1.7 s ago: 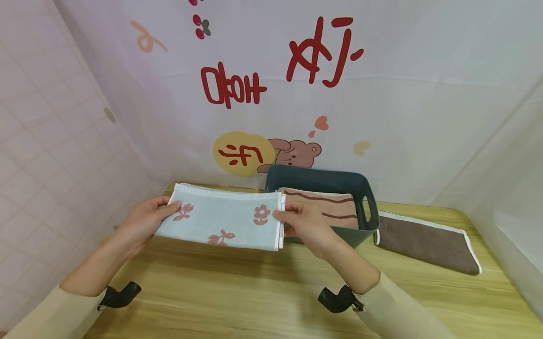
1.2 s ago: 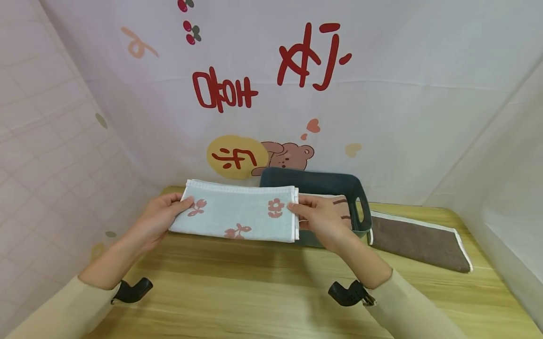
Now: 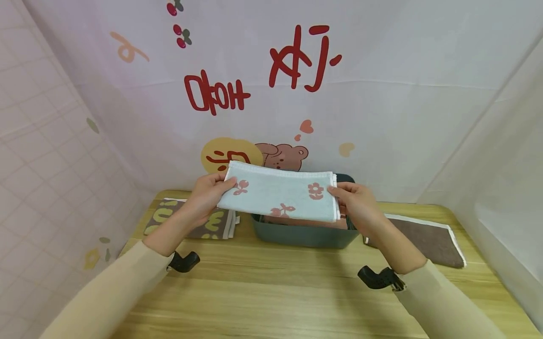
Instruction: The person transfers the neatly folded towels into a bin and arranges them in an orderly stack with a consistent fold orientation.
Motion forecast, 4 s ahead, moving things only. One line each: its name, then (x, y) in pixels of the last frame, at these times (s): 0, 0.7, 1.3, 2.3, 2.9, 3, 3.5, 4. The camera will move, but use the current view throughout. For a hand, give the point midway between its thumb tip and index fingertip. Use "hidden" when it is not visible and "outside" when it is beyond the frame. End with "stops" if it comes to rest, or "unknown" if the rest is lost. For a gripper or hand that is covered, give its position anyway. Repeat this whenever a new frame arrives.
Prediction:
light blue floral towel: (281, 193) (301, 191) (307, 196) (308, 204) (306, 207) stops
left hand: (237, 180) (259, 180) (267, 185) (275, 190) (276, 194) (273, 193) (273, 190) (271, 175)
right hand: (330, 187) (346, 185) (349, 190) (343, 195) (347, 200) (347, 199) (348, 199) (353, 182)

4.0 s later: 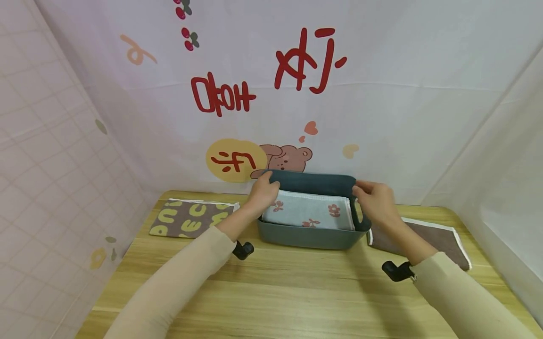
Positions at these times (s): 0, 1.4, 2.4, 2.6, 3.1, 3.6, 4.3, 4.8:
plain brown towel with white trim: (427, 240) (427, 240) (427, 240) (427, 240) (427, 240) (421, 236) (421, 248) (420, 255)
left hand: (275, 176) (338, 200) (413, 253) (409, 254) (404, 250) (396, 262) (391, 279) (390, 286)
right hand: (357, 183) (434, 211) (460, 237) (461, 241) (454, 250) (453, 257) (455, 269) (458, 275)

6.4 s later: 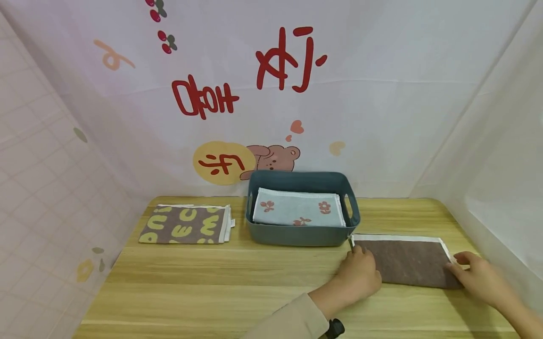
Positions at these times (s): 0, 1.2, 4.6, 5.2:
plain brown towel with white trim: (403, 261) (403, 260) (409, 223) (382, 208)
left hand: (375, 267) (368, 263) (365, 213) (339, 198)
right hand: (455, 262) (442, 264) unknown

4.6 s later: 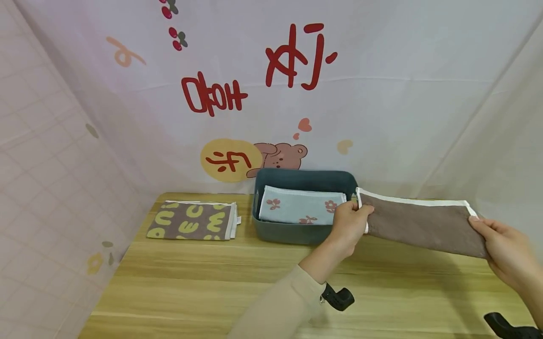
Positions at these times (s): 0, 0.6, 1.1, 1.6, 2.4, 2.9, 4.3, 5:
plain brown towel with white trim: (420, 223) (392, 207) (370, 201) (350, 196) (325, 188) (317, 190) (311, 202) (309, 207)
left hand: (373, 213) (347, 197) (325, 190) (305, 186) (282, 183) (277, 184) (274, 191) (271, 192)

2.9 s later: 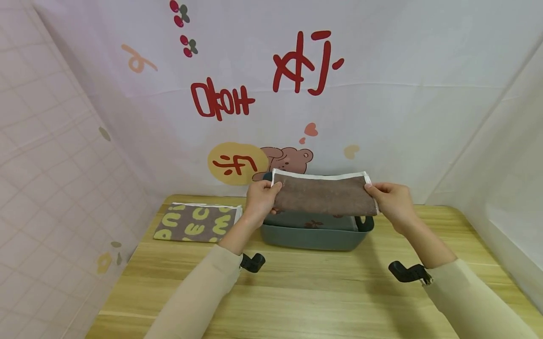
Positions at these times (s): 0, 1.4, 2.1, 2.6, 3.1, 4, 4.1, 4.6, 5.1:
plain brown towel with white trim: (323, 194) (317, 206) (315, 211) (312, 213) stops
left hand: (282, 188) (279, 195) (276, 195) (276, 189) (267, 187) (248, 208) (244, 210) (220, 216) (192, 215)
right hand: (367, 185) (354, 205) (353, 206) (353, 199) (352, 192) (317, 203) (311, 204) (281, 212) (247, 225)

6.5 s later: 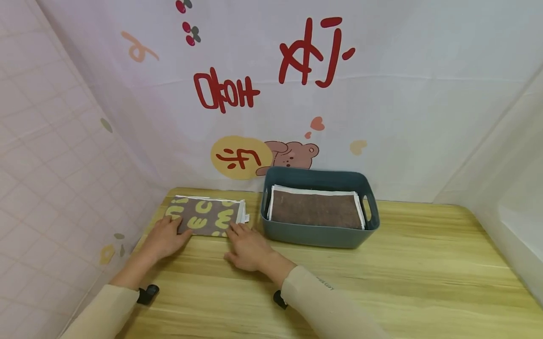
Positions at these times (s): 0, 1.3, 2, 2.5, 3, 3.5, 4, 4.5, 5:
brown towel with yellow letters: (203, 217) (203, 222) (202, 229) (201, 235) (202, 240) (201, 245) (198, 253) stops
left hand: (184, 226) (179, 232) (179, 240) (178, 246) (177, 251) (175, 257) (171, 263) (167, 251) (161, 237)
right hand: (225, 243) (228, 250) (230, 259) (230, 268) (231, 275) (229, 282) (228, 291) (234, 263) (239, 252)

